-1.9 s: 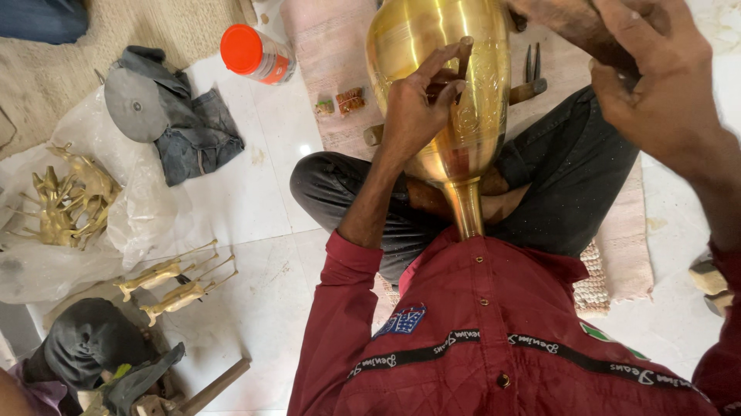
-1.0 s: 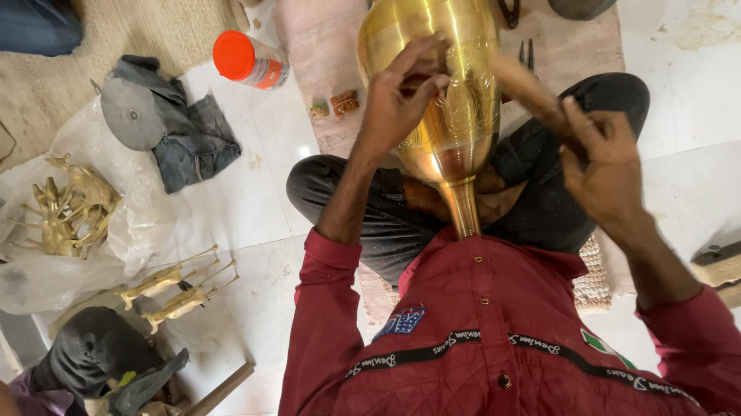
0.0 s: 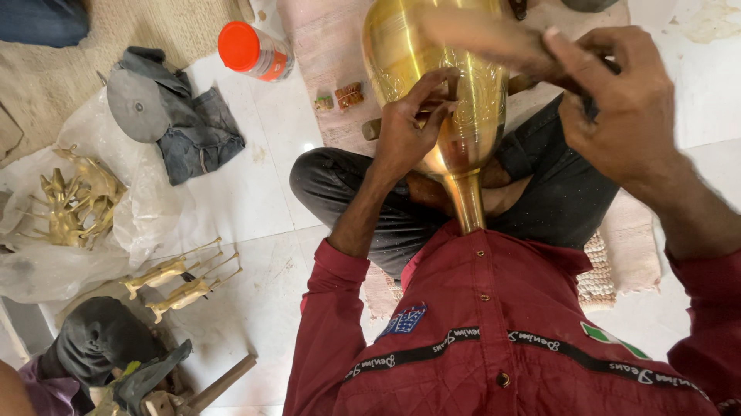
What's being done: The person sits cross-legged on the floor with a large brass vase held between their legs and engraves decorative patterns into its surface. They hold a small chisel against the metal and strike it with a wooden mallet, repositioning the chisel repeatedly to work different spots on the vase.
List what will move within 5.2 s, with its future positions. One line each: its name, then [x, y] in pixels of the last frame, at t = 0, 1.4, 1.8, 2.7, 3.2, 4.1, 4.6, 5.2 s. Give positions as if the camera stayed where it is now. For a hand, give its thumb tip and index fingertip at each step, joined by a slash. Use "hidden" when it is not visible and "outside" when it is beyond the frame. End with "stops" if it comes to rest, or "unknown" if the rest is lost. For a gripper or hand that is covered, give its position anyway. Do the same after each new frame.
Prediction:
wooden mallet stick: [521, 51] [570, 104] [555, 118] [551, 130] [551, 148] [542, 126] [547, 79] [514, 58]
small metal chisel: [452, 90] [483, 98] [485, 104] [490, 116] [484, 128] [456, 84] [460, 92] [461, 90]
left hand: [450, 108]/[450, 68] [464, 113]/[492, 80] [468, 115]/[498, 84] [467, 122]/[500, 99] [465, 131]/[496, 115] [452, 106]/[460, 67] stops
right hand: [578, 86]/[563, 44] [580, 148]/[597, 101] [571, 167]/[575, 121] [562, 181]/[573, 135] [559, 181]/[577, 150] [551, 167]/[563, 123] [581, 112]/[572, 76] [571, 85]/[534, 50]

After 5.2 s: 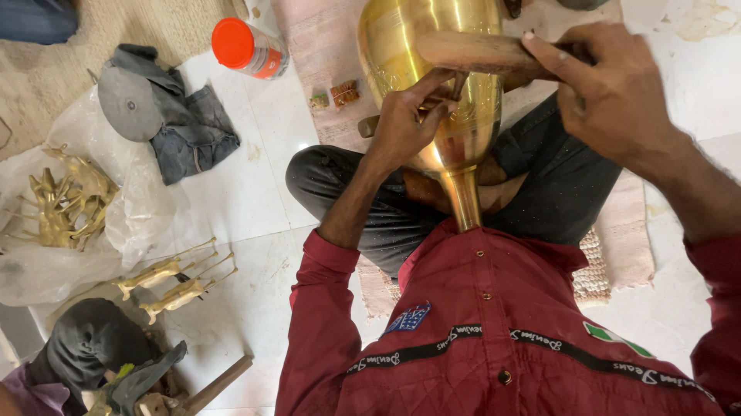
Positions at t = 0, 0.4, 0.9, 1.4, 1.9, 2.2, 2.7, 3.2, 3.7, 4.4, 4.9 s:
wooden mallet stick: [509, 55] [524, 33] [488, 53] [499, 57] [508, 49] [507, 50] [489, 66] [517, 45] [539, 60] [561, 131] [538, 138]
small metal chisel: [456, 88] [452, 85] [442, 98] [423, 122] [418, 121] [418, 122] [422, 126] [438, 99] [454, 95] [495, 113] [495, 116]
left hand: [450, 106]/[455, 65] [449, 107]/[449, 70] [443, 112]/[437, 72] [438, 116]/[421, 97] [435, 122]/[408, 114] [436, 122]/[407, 116] [439, 120]/[416, 105] [445, 113]/[431, 77] [447, 112]/[448, 71] [467, 114]/[511, 99] [473, 116]/[512, 103]
right hand: [566, 83]/[529, 48] [560, 65]/[538, 31] [553, 62]/[502, 40] [537, 68]/[483, 56] [531, 64]/[495, 39] [524, 66]/[489, 39] [498, 89]/[458, 62] [583, 66]/[549, 31] [586, 74]/[554, 53] [570, 175]/[584, 132] [541, 184]/[559, 141]

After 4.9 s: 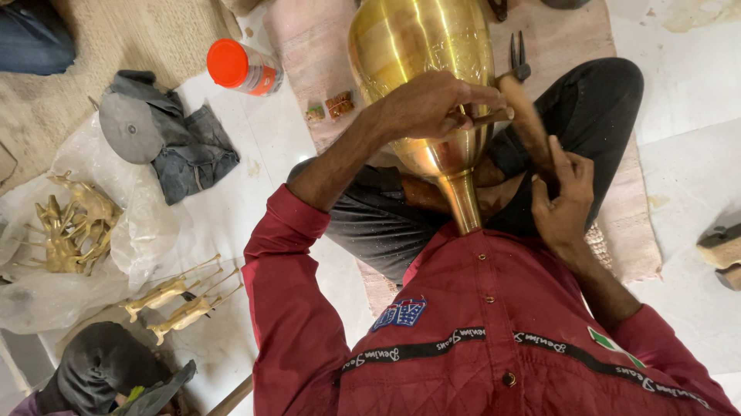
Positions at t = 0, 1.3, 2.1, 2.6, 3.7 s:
wooden mallet stick: [534, 136] [562, 118] [543, 37] [501, 48] [555, 51]
small metal chisel: [490, 118] [482, 98] [445, 92] [444, 90] [451, 95]
left hand: [468, 119]/[505, 104] [460, 102]/[493, 84] [445, 109]/[442, 69] [444, 109]/[436, 69] [446, 115]/[449, 72]
right hand: [540, 182]/[555, 138] [564, 167]/[583, 121] [572, 68]/[537, 34] [566, 62]/[520, 44] [568, 92]/[563, 43]

